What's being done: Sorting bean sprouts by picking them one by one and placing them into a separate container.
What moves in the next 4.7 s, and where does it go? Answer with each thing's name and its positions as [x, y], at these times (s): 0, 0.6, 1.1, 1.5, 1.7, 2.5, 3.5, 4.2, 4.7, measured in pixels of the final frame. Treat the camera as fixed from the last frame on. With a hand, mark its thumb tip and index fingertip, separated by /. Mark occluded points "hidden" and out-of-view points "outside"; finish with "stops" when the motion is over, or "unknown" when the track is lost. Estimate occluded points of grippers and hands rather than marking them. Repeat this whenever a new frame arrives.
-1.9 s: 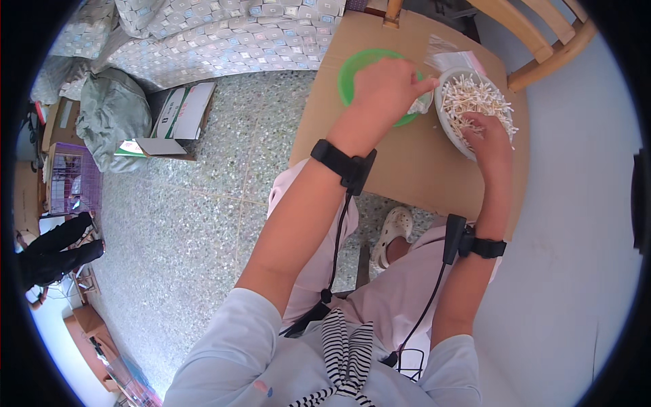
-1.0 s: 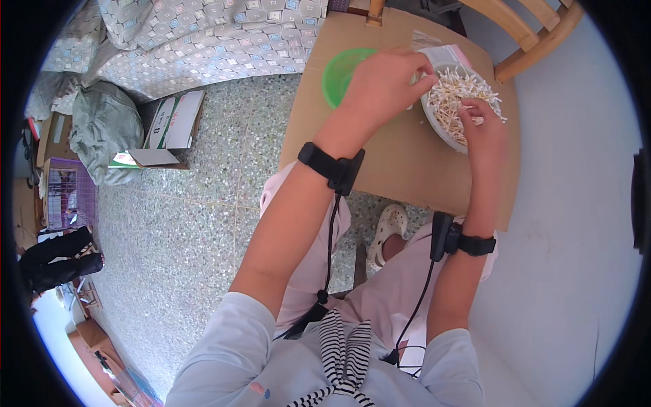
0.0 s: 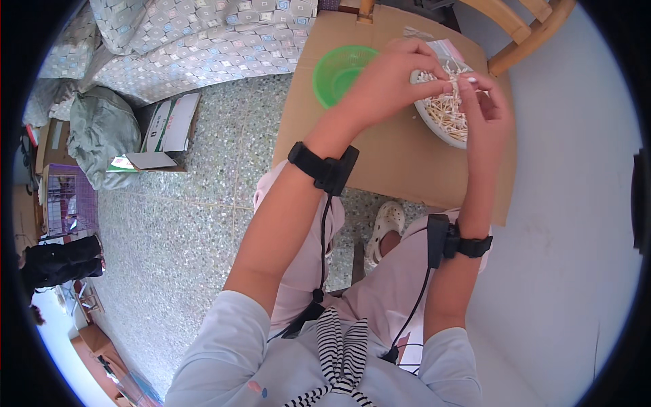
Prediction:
wooden cotton swab: [461, 81] [443, 87] [467, 76] [468, 79] [465, 78] [425, 86] hidden hidden hidden
left hand: [444, 92]/[441, 84] [447, 82]/[442, 71] [445, 78]/[444, 65] [445, 76]/[441, 68] [446, 78]/[441, 68] [418, 90]/[409, 85] [403, 76]/[377, 81] [441, 87]/[431, 77] [450, 91]/[453, 82]
right hand: [459, 83]/[460, 76] [434, 93]/[432, 86] [467, 84]/[467, 77] [467, 87]/[469, 81] [465, 87]/[466, 81] [424, 92]/[426, 86] [438, 119]/[439, 107] [472, 88]/[473, 86] [458, 88]/[461, 78]

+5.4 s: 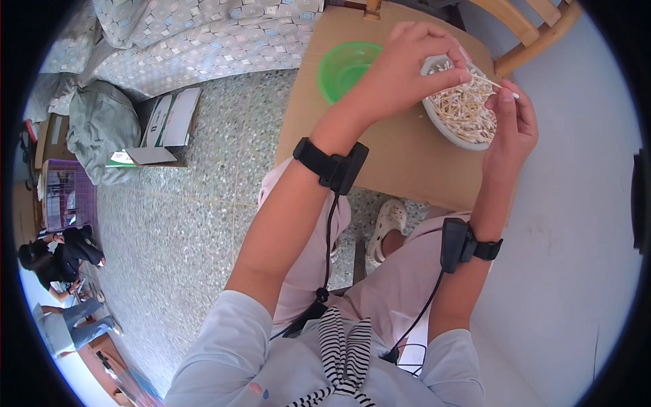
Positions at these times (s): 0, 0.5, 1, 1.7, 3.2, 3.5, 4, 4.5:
wooden cotton swab: [492, 83] [463, 83] [462, 82] [480, 77] [433, 83] [425, 79] [430, 85] [422, 93]
left hand: [463, 88]/[454, 73] [461, 79]/[459, 69] [459, 88]/[454, 73] [453, 74]/[452, 61] [415, 77]/[401, 79] [420, 74]/[409, 77] [428, 69]/[423, 76] [423, 70]/[416, 75]
right hand: [501, 93]/[497, 81] [452, 90]/[445, 80] [453, 93]/[449, 89] [482, 84]/[479, 75] [444, 90]/[444, 82] [430, 90]/[430, 82] [429, 89]/[427, 81] [419, 105]/[423, 90]

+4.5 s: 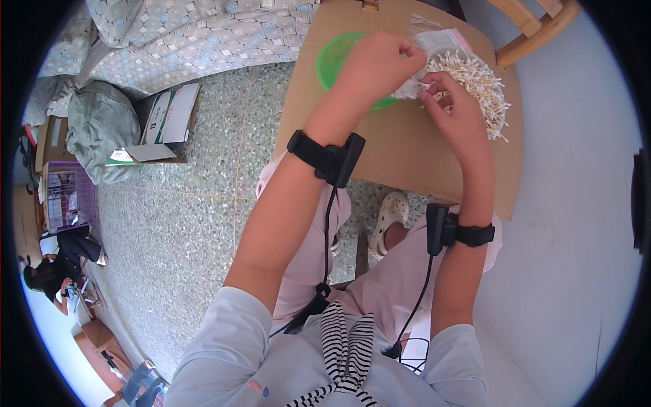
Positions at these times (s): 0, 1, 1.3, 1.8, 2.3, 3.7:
wooden cotton swab: hidden hidden hidden hidden [453, 75] [473, 71]
left hand: [423, 61]/[416, 66] [408, 77]/[390, 75] [415, 51]/[398, 50] [414, 51]/[400, 50] [454, 81]/[450, 73] [453, 74]/[447, 66]
right hand: [420, 97]/[424, 81] [447, 96]/[448, 81] [446, 108]/[449, 94] [448, 103]/[450, 103] [452, 81]/[455, 75] [478, 70]/[472, 71]

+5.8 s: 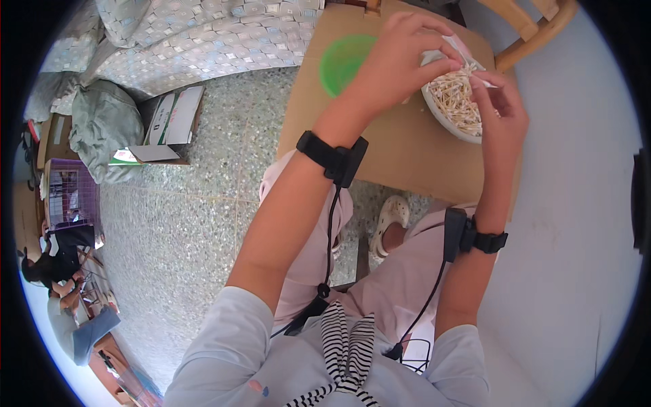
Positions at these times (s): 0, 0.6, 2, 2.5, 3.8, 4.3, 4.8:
wooden cotton swab: [475, 75] [455, 61] hidden hidden [438, 61] [419, 62] [436, 58]
left hand: [457, 75]/[456, 64] [439, 73]/[433, 66] [455, 76]/[445, 69] [427, 72]/[419, 65] [413, 68]/[409, 59] [408, 67]/[406, 58] [415, 73]/[409, 62]
right hand: [474, 83]/[476, 74] [453, 68]/[449, 60] [474, 82]/[466, 82] [447, 80]/[447, 78] [449, 65]/[448, 56] [402, 74]/[403, 69] [435, 61]/[436, 56]

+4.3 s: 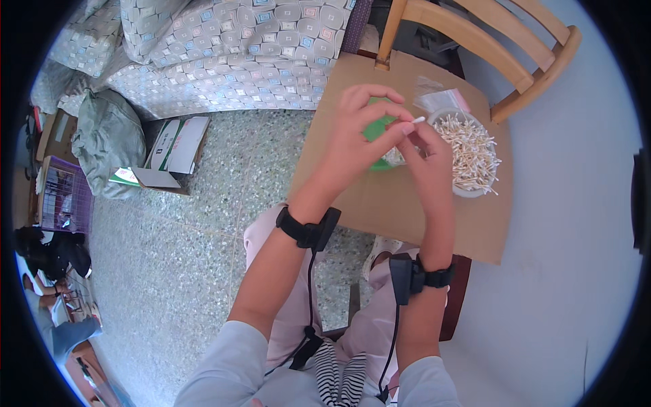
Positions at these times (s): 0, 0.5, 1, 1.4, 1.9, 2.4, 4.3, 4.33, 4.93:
small clear bag of cotton swabs: [395, 156] [395, 156] [395, 156] [395, 156] [395, 156] [401, 156] [383, 143] stops
wooden cotton swab: [411, 123] [426, 120] [415, 123] [413, 122] [424, 117] [424, 151] hidden hidden hidden
left hand: [401, 129]/[399, 120] [406, 134]/[402, 123] [407, 130]/[399, 118] [405, 127]/[402, 116] [406, 127]/[406, 116] [397, 156]/[390, 150] [387, 141]/[379, 135] [387, 142]/[380, 136] [428, 154]/[420, 147]
right hand: [394, 134]/[396, 128] [425, 122]/[426, 117] [420, 134]/[421, 130] [410, 131]/[415, 126] [435, 126]/[433, 114] [437, 156]/[437, 151] [397, 319]/[393, 317] [396, 321]/[392, 318] [425, 311]/[423, 307]

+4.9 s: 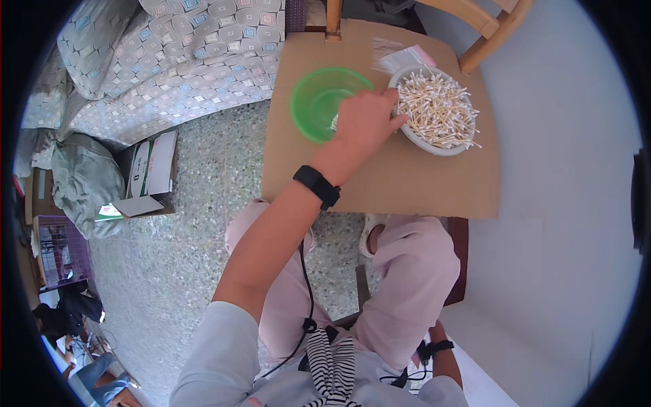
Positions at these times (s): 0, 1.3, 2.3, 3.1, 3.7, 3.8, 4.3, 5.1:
wooden cotton swab: hidden [399, 112] [394, 95] [398, 82] [383, 80] [385, 86] [395, 90] [370, 113]
left hand: [401, 116]/[391, 111] [385, 125]/[370, 117] [382, 99]/[376, 90] [372, 92]/[373, 82] [368, 86]/[366, 77] [369, 98]/[367, 89] [369, 98]/[368, 85] [360, 104]/[359, 87]
right hand: [432, 277]/[429, 273] [422, 99]/[419, 84] [403, 107]/[402, 99] [414, 89]/[410, 79] [401, 86]/[397, 75] [397, 97]/[392, 85] [412, 96]/[411, 88] [386, 111]/[388, 107]

